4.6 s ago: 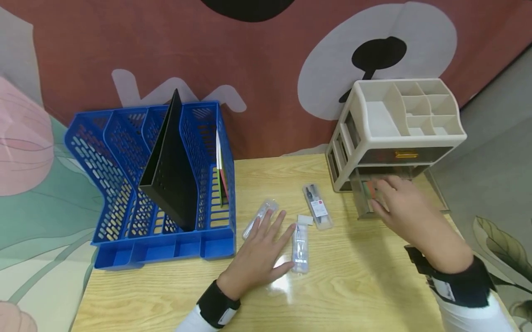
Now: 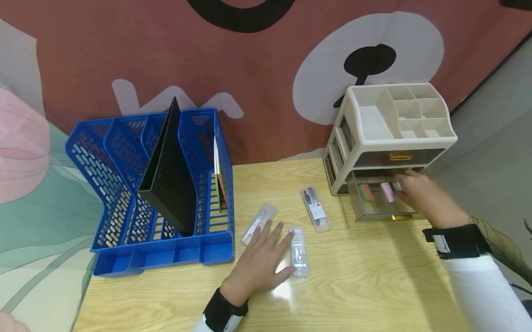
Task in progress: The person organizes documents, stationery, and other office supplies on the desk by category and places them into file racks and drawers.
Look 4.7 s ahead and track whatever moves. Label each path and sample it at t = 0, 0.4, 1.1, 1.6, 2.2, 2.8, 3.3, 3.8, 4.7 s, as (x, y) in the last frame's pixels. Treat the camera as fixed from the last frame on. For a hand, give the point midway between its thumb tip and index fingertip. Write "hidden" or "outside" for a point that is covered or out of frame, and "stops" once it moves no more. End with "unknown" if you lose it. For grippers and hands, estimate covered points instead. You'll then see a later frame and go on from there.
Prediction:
translucent middle drawer with gold handle: (395, 198) (395, 198) (395, 198) (395, 198) (395, 198) (393, 192) (387, 181) (382, 175) (384, 173)
left hand: (297, 251) (294, 247) (300, 247) (309, 254) unknown
right hand: (398, 187) (402, 183) (406, 206) (427, 216) (415, 215) (407, 209) (399, 188) (394, 174) (385, 184)

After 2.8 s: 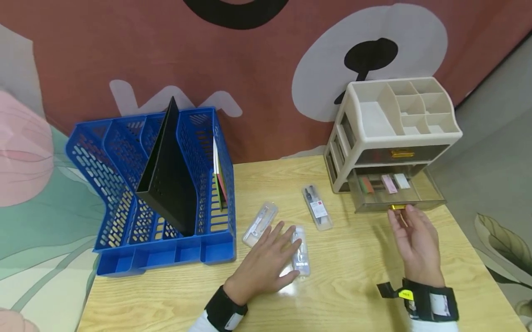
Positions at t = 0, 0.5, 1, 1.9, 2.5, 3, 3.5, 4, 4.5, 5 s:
translucent middle drawer with gold handle: (396, 190) (390, 178) (384, 172) stops
translucent bottom drawer with gold handle: hidden (366, 186) (366, 186) (372, 186) (374, 187) (379, 195) (382, 201) stops
left hand: (302, 258) (284, 257) unknown
right hand: (410, 207) (402, 186) (397, 172) (388, 181) (383, 187) (392, 206) (398, 220) (417, 223) (391, 217) (328, 214)

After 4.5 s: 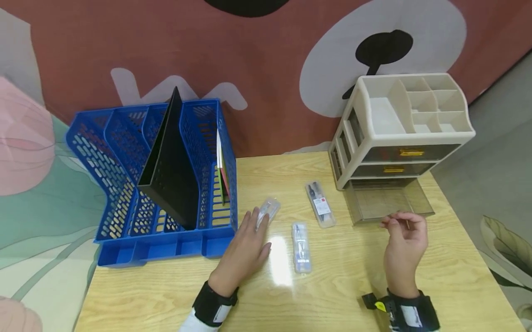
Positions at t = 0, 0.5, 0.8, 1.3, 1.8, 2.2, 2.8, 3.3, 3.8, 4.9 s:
clear plastic compass case: (264, 217) (264, 217) (265, 216) (267, 219) (279, 215) (289, 218) (300, 215) (321, 210) (357, 204) (382, 196)
left hand: (270, 230) (272, 227) (267, 223) (268, 225) (280, 225) (294, 227) (300, 231) (280, 228) (272, 232) (270, 247)
right hand: (397, 217) (332, 212) (307, 215) (294, 221) (294, 218) (299, 217) (303, 220) (325, 216) (362, 212) (388, 198)

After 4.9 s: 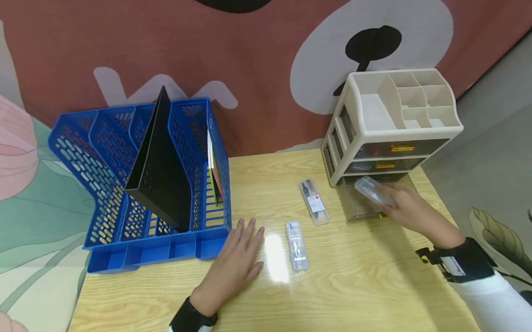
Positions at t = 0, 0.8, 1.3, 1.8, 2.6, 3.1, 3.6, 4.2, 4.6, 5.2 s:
clear plastic compass case: (375, 193) (360, 193) (355, 194) stops
clear case with white and red label: (314, 201) (314, 201) (314, 201) (314, 201) (314, 201) (308, 198) (305, 197) (313, 201) (334, 206) (374, 197)
right hand: (381, 194) (359, 192) (357, 192) (357, 192) (324, 195) (309, 199) (308, 202) (317, 206) (337, 212) (376, 205)

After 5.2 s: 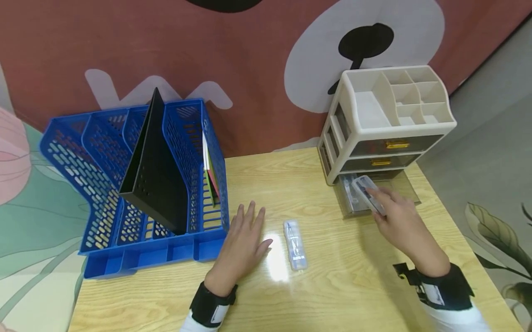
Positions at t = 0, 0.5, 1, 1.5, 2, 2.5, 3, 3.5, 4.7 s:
clear plastic stationery case: (295, 244) (295, 244) (295, 244) (295, 244) (295, 244) (295, 244) (295, 244) (291, 247) (304, 213)
left hand: (270, 225) (268, 231) (265, 233) (265, 237) stops
right hand: (372, 202) (378, 190) (370, 184) (363, 183) (364, 189) (322, 211) (299, 229) (295, 234) (310, 216)

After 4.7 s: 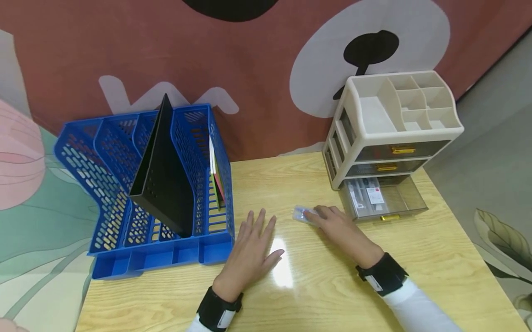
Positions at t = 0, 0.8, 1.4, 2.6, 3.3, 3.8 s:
clear plastic stationery case: (309, 217) (325, 222) (374, 198) (389, 189) (387, 193) (391, 195)
right hand: (315, 220) (332, 230) (381, 210) (391, 190) (393, 191) (417, 202)

